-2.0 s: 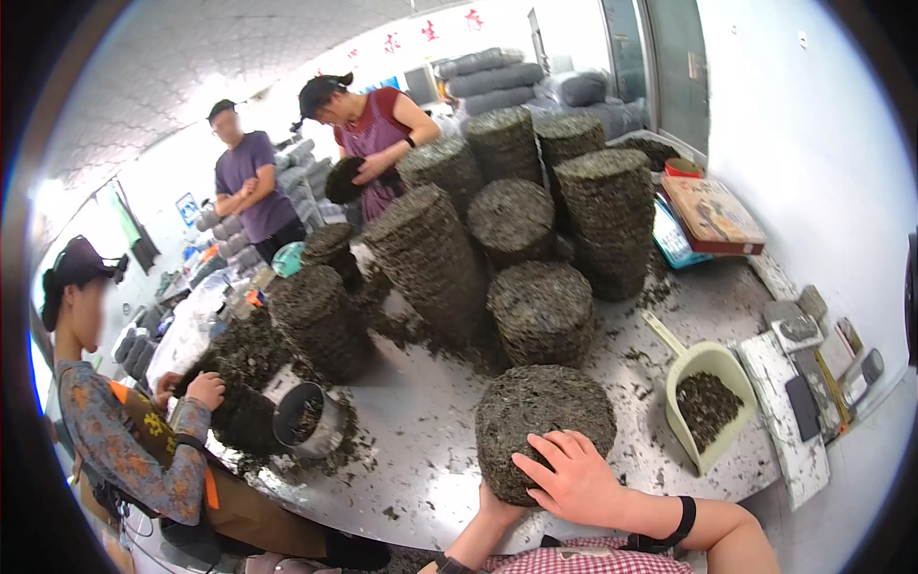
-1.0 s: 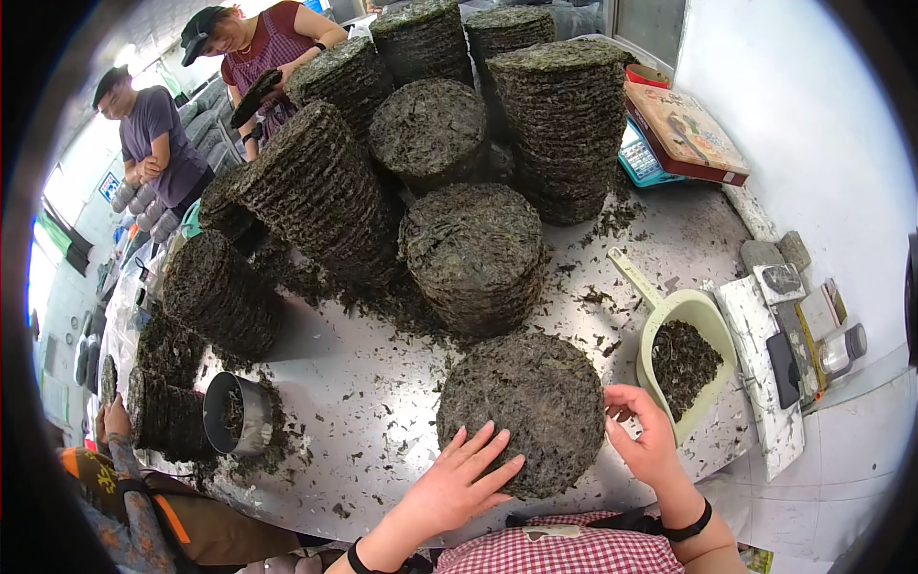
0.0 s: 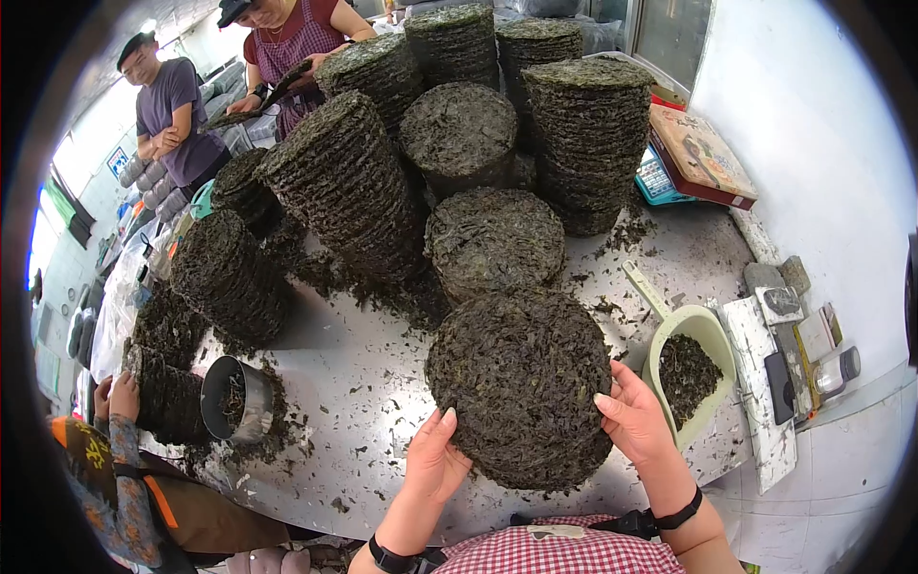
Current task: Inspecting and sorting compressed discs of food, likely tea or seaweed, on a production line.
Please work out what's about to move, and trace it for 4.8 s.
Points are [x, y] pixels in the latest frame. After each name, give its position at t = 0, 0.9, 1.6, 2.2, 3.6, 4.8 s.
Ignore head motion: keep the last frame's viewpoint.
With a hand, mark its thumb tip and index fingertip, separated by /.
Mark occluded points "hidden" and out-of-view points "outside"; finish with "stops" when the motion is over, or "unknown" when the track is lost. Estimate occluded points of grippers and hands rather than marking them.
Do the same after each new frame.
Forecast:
round dried seaweed disc: [518, 377] [521, 389] [526, 383] [533, 376] [518, 401] [504, 371]
left hand: [447, 413]/[461, 395] [488, 440]/[486, 412] [487, 438]/[481, 407] [471, 415]/[481, 393] [506, 365]/[509, 333] [465, 369]/[452, 280]
right hand: [597, 397]/[599, 360] [568, 440]/[574, 434] [654, 377]/[651, 348] [618, 365]/[606, 343] [557, 359]/[564, 352] [646, 364]/[650, 351]

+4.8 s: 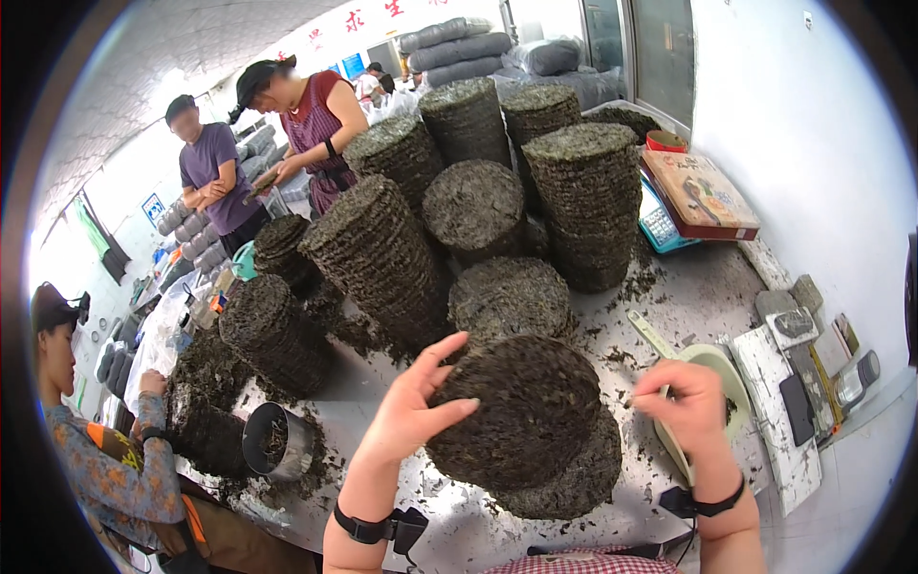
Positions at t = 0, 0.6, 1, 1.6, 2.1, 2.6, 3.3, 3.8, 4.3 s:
round dried seaweed disc: [514, 412] [391, 448] [413, 458] stops
round dried seaweed disc: [567, 476] [567, 476] [567, 476] [503, 391] [551, 430] [553, 431] [555, 442] [564, 447] [565, 452]
left hand: [477, 408]/[467, 338] [353, 459]/[345, 441] [487, 500]/[455, 444] [450, 454]/[453, 419] [473, 436]/[493, 428] [503, 455]/[506, 436] [501, 461]/[504, 446] [512, 476]/[519, 459] [515, 475]/[521, 455]
right hand: [634, 399]/[638, 388] [618, 474]/[635, 429] [619, 475]/[633, 434] [625, 466]/[631, 426] [619, 446]/[634, 436] [583, 446]/[590, 437] [697, 407]/[700, 394] [612, 406]/[616, 394] [643, 397]/[647, 394]

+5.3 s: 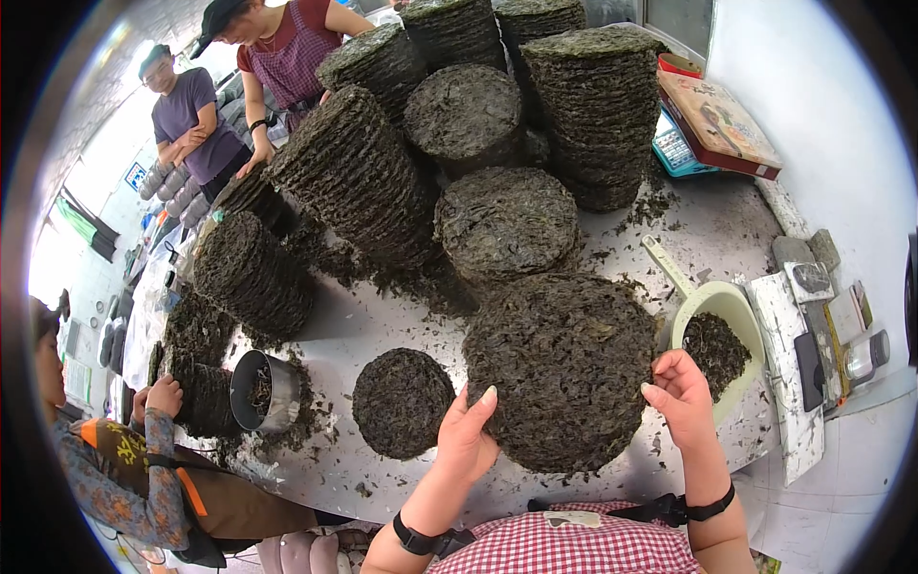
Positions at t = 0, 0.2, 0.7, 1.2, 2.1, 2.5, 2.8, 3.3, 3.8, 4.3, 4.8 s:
round dried seaweed disc: [559, 367] [556, 370] [393, 406] [407, 404] stops
round dried seaweed disc: [573, 394] [573, 394] [573, 394] [573, 394] [573, 394] [573, 394] [573, 394] [573, 394] [573, 394] [537, 349] [558, 364]
left hand: [488, 389]/[487, 373] [486, 395]/[495, 374] [344, 425]/[350, 410] [550, 484]/[557, 435] [559, 479]/[570, 438] [550, 483]/[560, 443] [554, 482]/[566, 441] [553, 482]/[566, 443] [539, 472]/[564, 437] [445, 368]/[470, 352] [467, 383]/[486, 366]
right hand: [644, 391]/[661, 375] [639, 392]/[654, 377] [633, 408]/[653, 365] [635, 397]/[654, 361] [549, 394]/[550, 390] [598, 424]/[604, 424] [720, 381]/[721, 375] [627, 349]/[629, 347] [683, 396]/[688, 378] [633, 380]/[647, 371] [632, 388]/[654, 378]

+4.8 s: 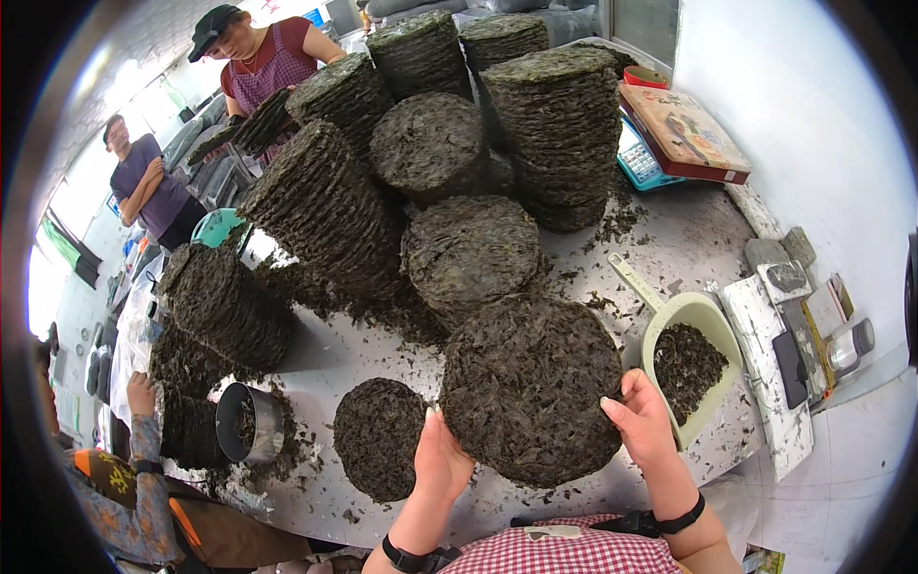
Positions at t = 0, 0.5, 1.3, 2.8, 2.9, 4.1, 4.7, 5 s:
round dried seaweed disc: [531, 386] [558, 340] [652, 305] [662, 315] [662, 317] [663, 329] [666, 339] [658, 336]
left hand: [441, 409]/[460, 391] [520, 376]/[523, 357] [647, 319]/[641, 309] [651, 327]/[644, 310] [653, 331]/[647, 314] [651, 336]/[648, 324] [651, 360]/[648, 353] [639, 341]/[635, 336]
right hand: [604, 405]/[626, 394] [584, 380]/[593, 361] [690, 326]/[698, 323] [703, 332]/[709, 330] [699, 328]/[705, 327] [743, 344]/[750, 338] [682, 347]/[689, 344] [747, 375]/[752, 367]

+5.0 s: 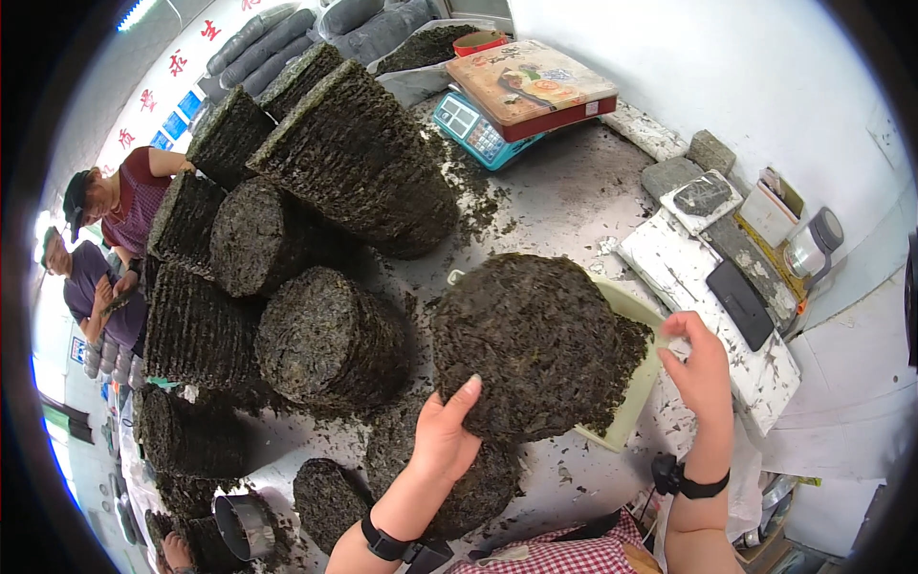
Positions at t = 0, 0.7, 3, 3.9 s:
round dried seaweed disc: [526, 347] [524, 352] [465, 480] [451, 453]
left hand: [476, 382]/[482, 369] [461, 388]/[467, 372] [427, 451]/[439, 421] [398, 425]/[406, 369]
right hand: [656, 358]/[660, 346] [614, 367]/[628, 352] [579, 403]/[581, 402] [533, 408]/[524, 365]

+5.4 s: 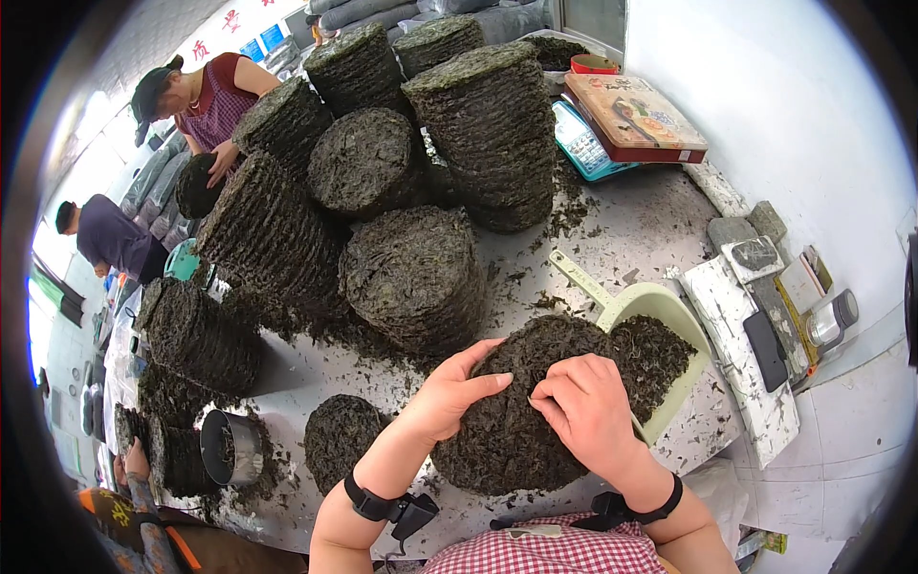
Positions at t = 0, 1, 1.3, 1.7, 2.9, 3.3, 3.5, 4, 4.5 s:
round dried seaweed disc: [528, 405] [339, 449] stops
round dried seaweed disc: hidden [506, 422] [506, 422] [506, 422] [506, 422] [506, 422] [506, 422] [405, 349] [473, 383]
left hand: [511, 377]/[511, 341] [361, 448]/[344, 417] [451, 473]/[421, 424] [445, 473]/[416, 424] [469, 486]/[443, 426] [493, 499]/[485, 439] [494, 500]/[497, 445] [348, 399]/[351, 382] [388, 403]/[401, 390]
right hand: [543, 403]/[549, 393] [489, 392]/[490, 385] [478, 390]/[480, 384] [574, 392]/[578, 385] [661, 389]/[666, 387] [579, 425]/[576, 407] [571, 446]/[574, 415] [543, 413]/[555, 385] [536, 397]/[561, 388]

